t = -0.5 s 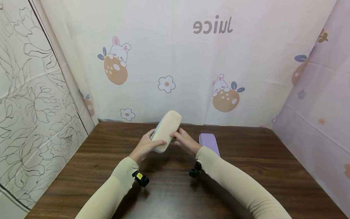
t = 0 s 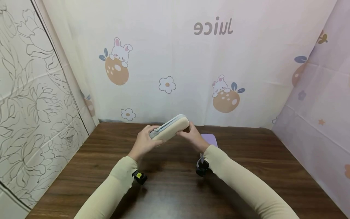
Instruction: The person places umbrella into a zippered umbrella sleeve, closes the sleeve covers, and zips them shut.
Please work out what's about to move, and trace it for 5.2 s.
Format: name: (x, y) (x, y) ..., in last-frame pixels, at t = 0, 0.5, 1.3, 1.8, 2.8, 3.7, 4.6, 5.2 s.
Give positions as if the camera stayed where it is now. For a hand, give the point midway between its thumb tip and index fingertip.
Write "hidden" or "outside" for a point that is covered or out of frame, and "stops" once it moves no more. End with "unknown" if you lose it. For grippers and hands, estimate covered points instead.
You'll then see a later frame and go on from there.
cream zippered umbrella case: (170, 128) (172, 129) (178, 127) (177, 127) (179, 123) (181, 122) (178, 123) (177, 123)
left hand: (169, 135) (168, 131) (174, 128) (176, 128) (176, 126) (175, 125) (175, 126) (172, 125)
right hand: (183, 127) (186, 127) (192, 129) (185, 134) (178, 133) (183, 133) (188, 132) (192, 131)

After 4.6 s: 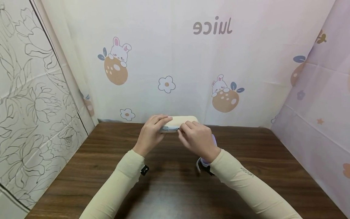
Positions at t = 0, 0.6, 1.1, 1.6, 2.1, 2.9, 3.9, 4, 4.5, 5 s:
right hand: (187, 132) (191, 131) (195, 130) (198, 130) (201, 130) (202, 129) (206, 127) (206, 126) (204, 124) (195, 125)

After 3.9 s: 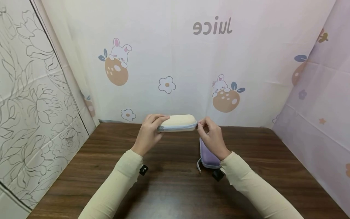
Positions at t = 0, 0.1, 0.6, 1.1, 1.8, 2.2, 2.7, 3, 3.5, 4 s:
left hand: (171, 124) (171, 125) (169, 124) (174, 127) (181, 129) (183, 128) (183, 128) (182, 128) (180, 127) (181, 125)
right hand: (206, 127) (206, 127) (204, 125) (195, 125) (192, 130) (189, 130) (188, 130) (186, 130) (184, 136) (184, 133)

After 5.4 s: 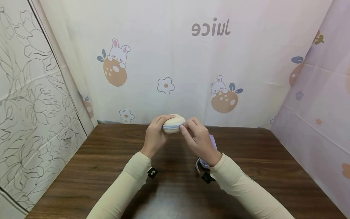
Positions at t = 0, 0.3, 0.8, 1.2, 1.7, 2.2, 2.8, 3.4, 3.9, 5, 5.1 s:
right hand: (187, 130) (189, 130) (190, 130) (191, 129) (190, 129) (190, 129) (191, 128) (189, 126) (189, 125) (192, 125) (193, 125)

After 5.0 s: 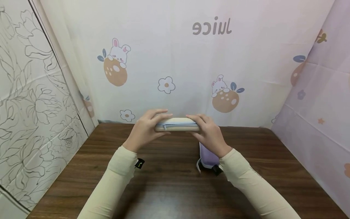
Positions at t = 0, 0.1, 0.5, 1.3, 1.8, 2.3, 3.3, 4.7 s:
cream zippered umbrella case: (177, 124) (177, 124) (178, 124) (177, 122) (179, 119) (180, 117) (179, 116) (175, 119)
right hand: (193, 125) (193, 125) (193, 124) (189, 123) (176, 129) (171, 127) (176, 123) (183, 125)

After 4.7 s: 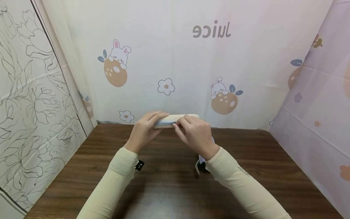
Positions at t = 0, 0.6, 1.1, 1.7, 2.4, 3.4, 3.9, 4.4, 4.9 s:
right hand: (182, 126) (187, 125) (191, 125) (197, 125) (201, 124) (205, 122) (205, 121) (205, 120) (196, 123)

